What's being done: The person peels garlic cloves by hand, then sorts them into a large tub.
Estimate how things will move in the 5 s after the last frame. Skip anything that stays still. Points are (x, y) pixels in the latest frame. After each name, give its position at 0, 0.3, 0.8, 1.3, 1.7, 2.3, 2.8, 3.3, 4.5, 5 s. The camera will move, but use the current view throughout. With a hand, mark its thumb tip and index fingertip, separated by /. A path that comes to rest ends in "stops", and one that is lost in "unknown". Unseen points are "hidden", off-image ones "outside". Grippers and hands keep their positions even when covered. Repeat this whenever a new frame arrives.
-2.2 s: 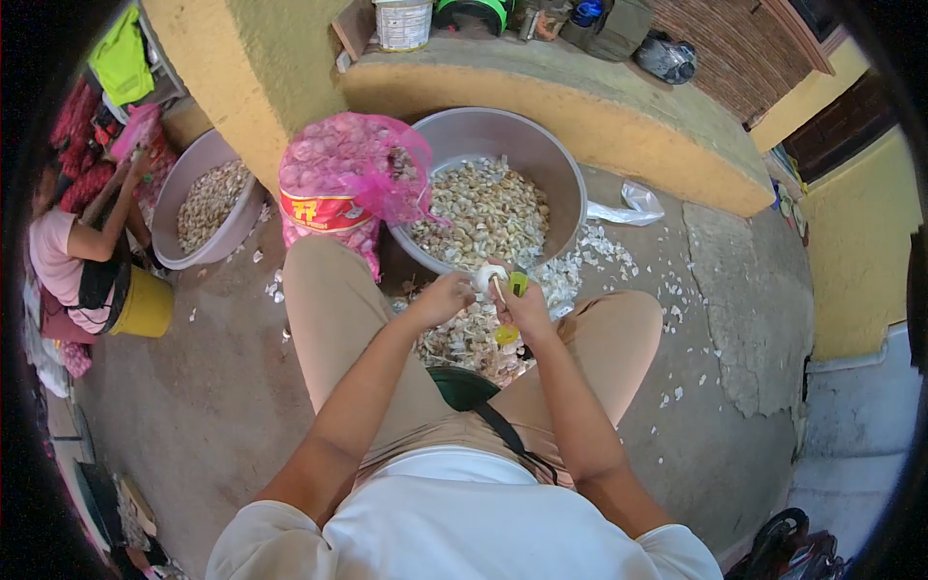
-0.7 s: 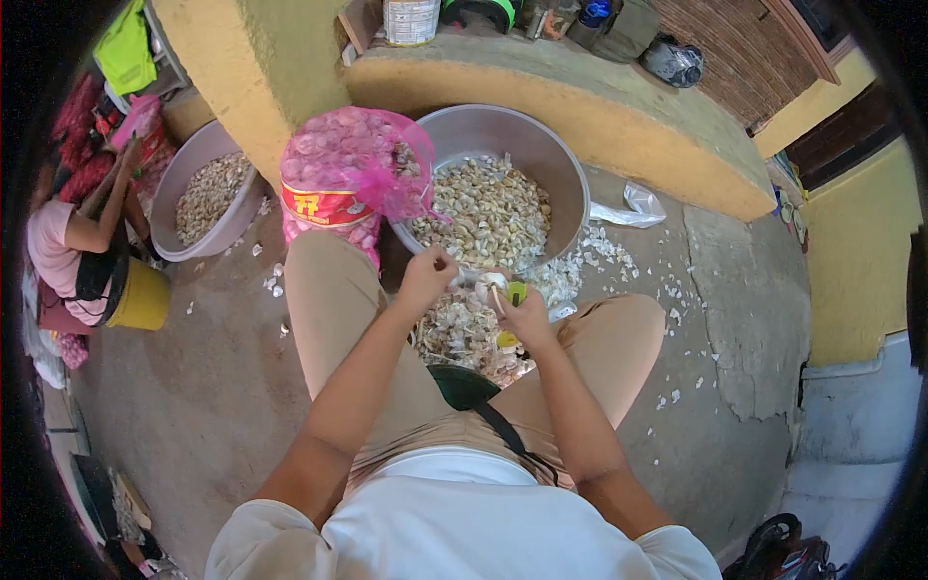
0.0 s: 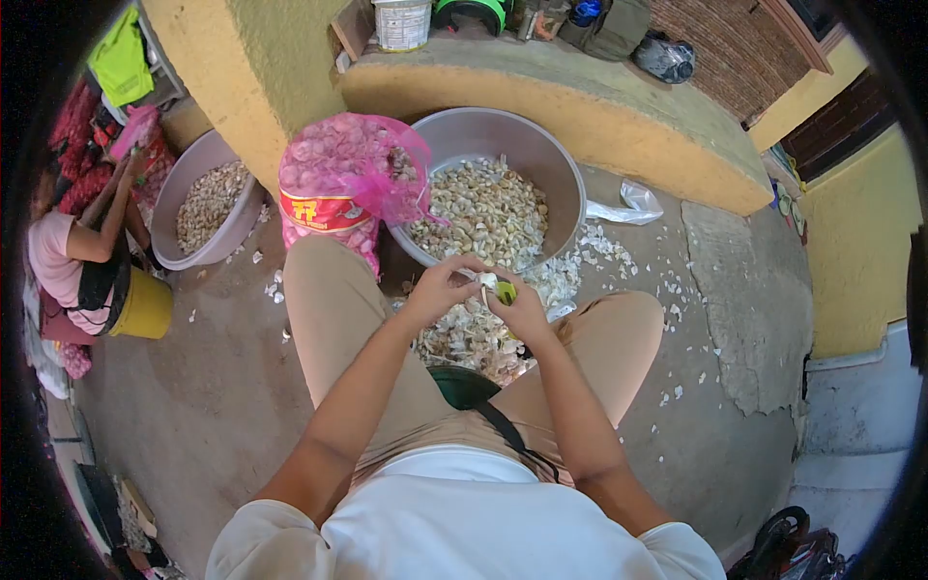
white garlic bulb: (486, 281) (486, 288) (487, 294) (492, 294) (487, 293) (494, 294) (492, 299) (480, 291) (480, 293) (514, 271)
left hand: (478, 285)/(480, 270) (476, 294)/(476, 287) (479, 292)/(476, 289) (477, 285)/(474, 280) (481, 294)/(468, 292) (470, 276)/(470, 292) (459, 282)/(454, 285) (475, 299)/(470, 288) (467, 280)/(464, 279) (473, 306)/(470, 301)
right hand: (487, 295)/(492, 270) (486, 304)/(486, 285) (488, 303)/(480, 291) (490, 290)/(491, 292) (486, 292)/(488, 304) (499, 282)/(496, 294) (493, 291)/(494, 303) (480, 304)/(486, 310) (484, 296)/(484, 302) (525, 273)/(517, 278)

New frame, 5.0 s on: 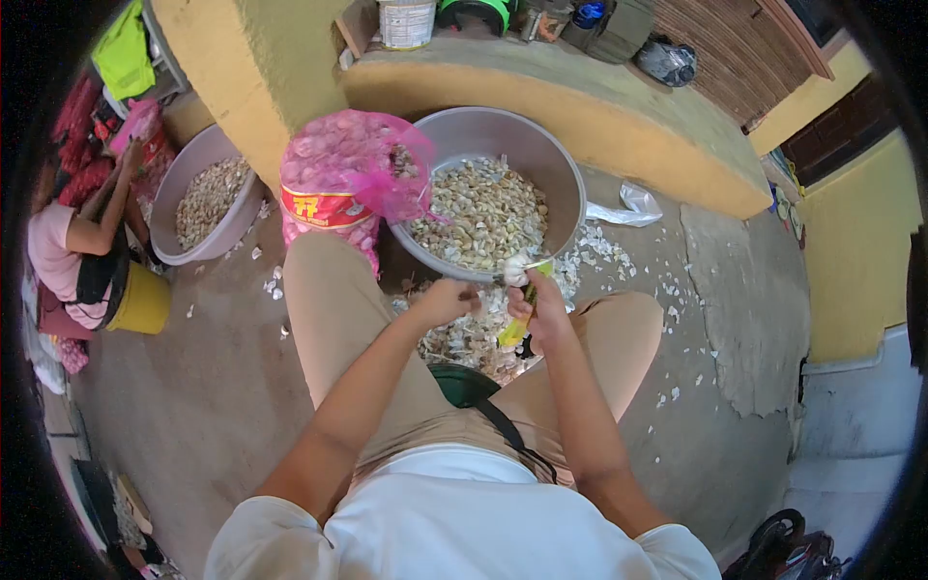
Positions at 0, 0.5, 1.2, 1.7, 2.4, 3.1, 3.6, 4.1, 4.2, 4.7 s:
white garlic bulb: (516, 270) (498, 280) (494, 283) (493, 287) (495, 288) (492, 293) (491, 294) (492, 290) (495, 283) (497, 280)
small yellow-green knife: (526, 302) (517, 307) (517, 305) (517, 306) (515, 308) (509, 312) (511, 312) (512, 308) (515, 306) (520, 303)
left hand: (474, 304)/(471, 299) (488, 289)/(485, 273) (485, 291)/(488, 281) (484, 290)/(481, 285) (492, 297)/(495, 279) (489, 306)/(485, 295) (491, 304)/(488, 296) (487, 294)/(483, 287) (484, 290)/(478, 283) (488, 286)/(486, 271)
right hand: (527, 271)/(519, 276) (508, 278)/(504, 280) (501, 279)/(500, 281) (502, 280)/(501, 285) (506, 278)/(505, 286) (494, 291)/(489, 295) (494, 292)/(490, 297) (499, 283)/(497, 291) (505, 277)/(502, 283) (509, 273)/(504, 279)

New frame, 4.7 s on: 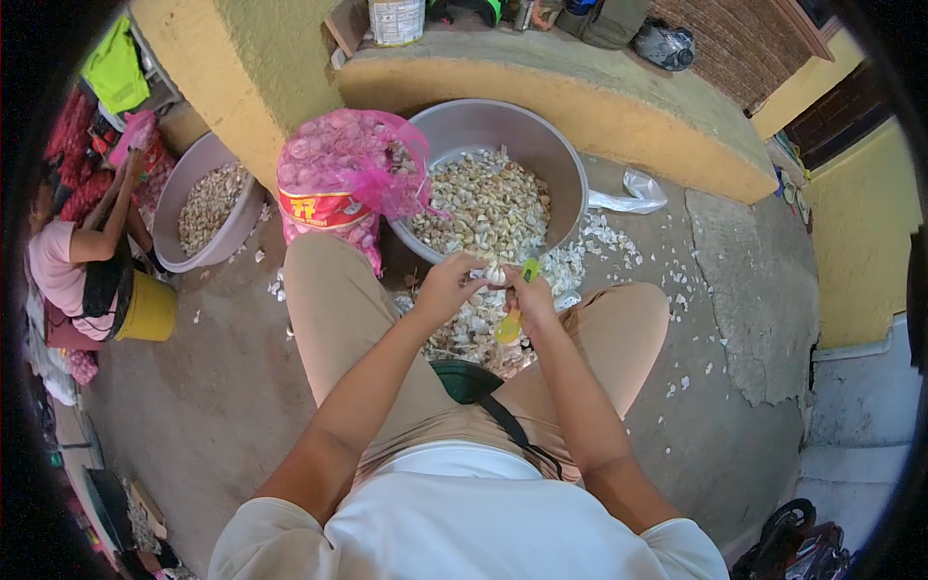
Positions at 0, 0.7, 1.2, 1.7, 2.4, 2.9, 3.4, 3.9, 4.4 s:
white garlic bulb: (494, 274) (495, 269) (480, 277) (482, 280) (481, 272) (482, 274) (477, 278) (477, 284) (452, 276)
small yellow-green knife: (519, 297) (517, 295) (505, 299) (508, 301) (506, 302) (503, 303) (498, 305) (496, 305) (511, 299)
left hand: (486, 281)/(483, 265) (483, 271)/(476, 270) (481, 270)/(475, 284) (485, 281)/(481, 277) (485, 278)/(472, 269) (487, 283)/(474, 269) (482, 272)/(474, 280) (474, 265)/(478, 277) (453, 252)/(466, 270)
right hand: (507, 267)/(502, 273) (501, 273)/(501, 263) (483, 275)/(487, 279) (489, 273)/(491, 278) (492, 269)/(487, 274) (497, 270)/(487, 273) (488, 275)/(484, 279) (489, 274)/(484, 281) (504, 267)/(501, 272)

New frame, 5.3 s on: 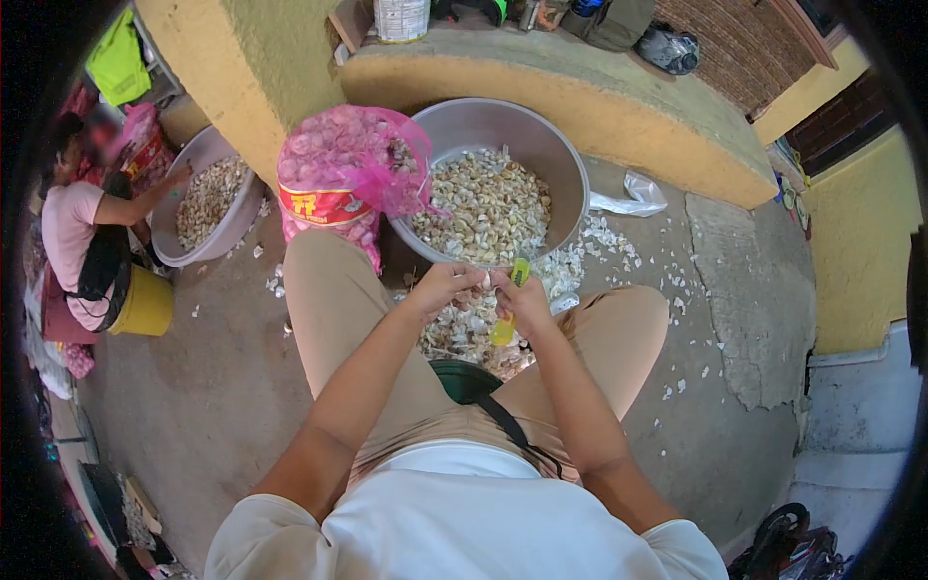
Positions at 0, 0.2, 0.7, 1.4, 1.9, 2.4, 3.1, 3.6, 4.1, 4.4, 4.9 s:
white garlic bulb: (467, 287) (469, 288) (443, 269) (456, 288) (454, 288) (451, 280) hidden hidden hidden hidden (466, 293)
left hand: (482, 273)/(483, 282) (485, 275)/(486, 283) (448, 239)/(456, 249) (471, 268)/(475, 275) (470, 265)/(474, 279) (470, 267)/(466, 266) (486, 276)/(484, 280) (478, 260)/(483, 280) (483, 266)/(483, 279) (474, 264)/(469, 275) (474, 296)/(463, 297)
right hand: (497, 273)/(492, 277) (504, 270)/(496, 273) (504, 275)/(498, 277) (475, 275)/(479, 274) (488, 272)/(489, 282) (501, 264)/(496, 276) (490, 275)/(488, 287) (485, 276)/(487, 289) (484, 275)/(484, 289) (479, 280)/(486, 284) (488, 279)/(492, 288)

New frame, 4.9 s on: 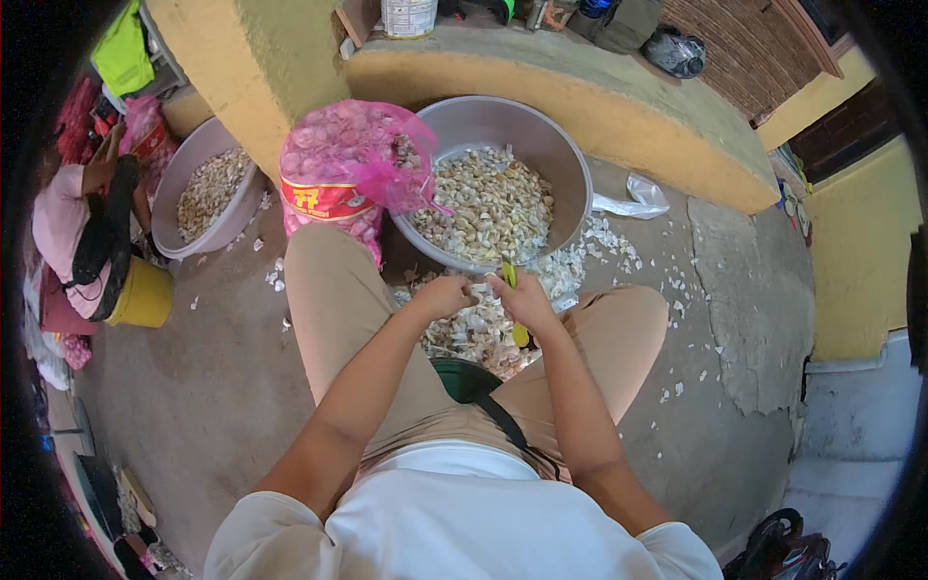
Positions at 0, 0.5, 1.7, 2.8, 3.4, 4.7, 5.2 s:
white garlic bulb: (468, 291) (462, 281) (464, 291) (460, 270) (460, 271) (472, 280) (472, 282)
small yellow-green knife: (515, 300) (522, 287) (494, 289) (505, 297) stops
left hand: (476, 295)/(465, 295) (462, 257)/(475, 271) (473, 268)/(480, 282) (481, 270)/(477, 269) (485, 275)/(478, 275) (491, 290)/(484, 272) (491, 293)/(483, 277)
right hand: (492, 278)/(495, 287) (503, 257)/(504, 260) (475, 290)/(480, 274) (488, 270)/(486, 261) (490, 269)/(486, 277) (488, 271)/(492, 274) (488, 272)/(494, 275)

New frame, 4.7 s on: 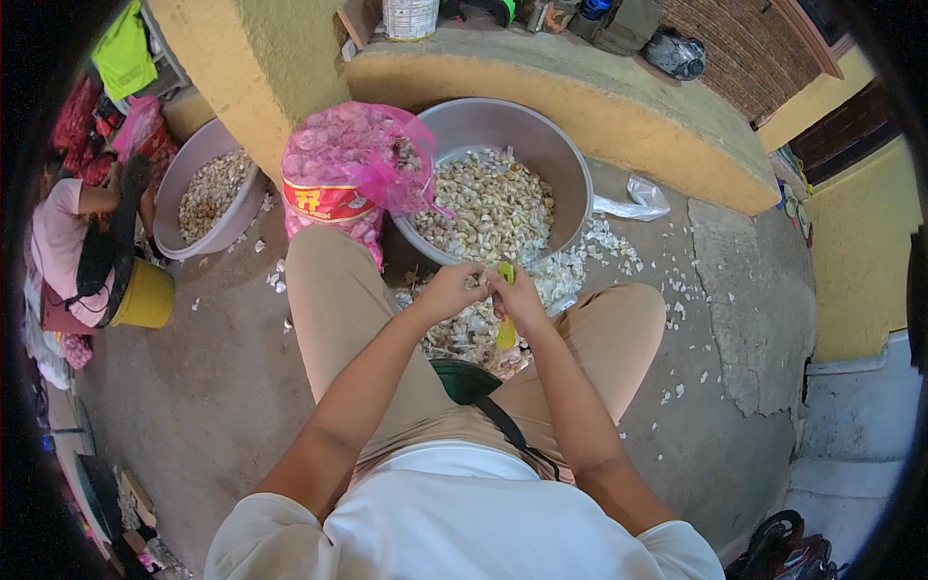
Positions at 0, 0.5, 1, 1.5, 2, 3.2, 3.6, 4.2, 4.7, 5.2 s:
left hand: (492, 292)/(485, 274) (491, 294)/(483, 278) (491, 294)/(486, 282) (494, 290)/(492, 295) (496, 285)/(497, 295) (486, 274)/(484, 293) (480, 268)/(480, 288) (494, 291)/(488, 296) stops

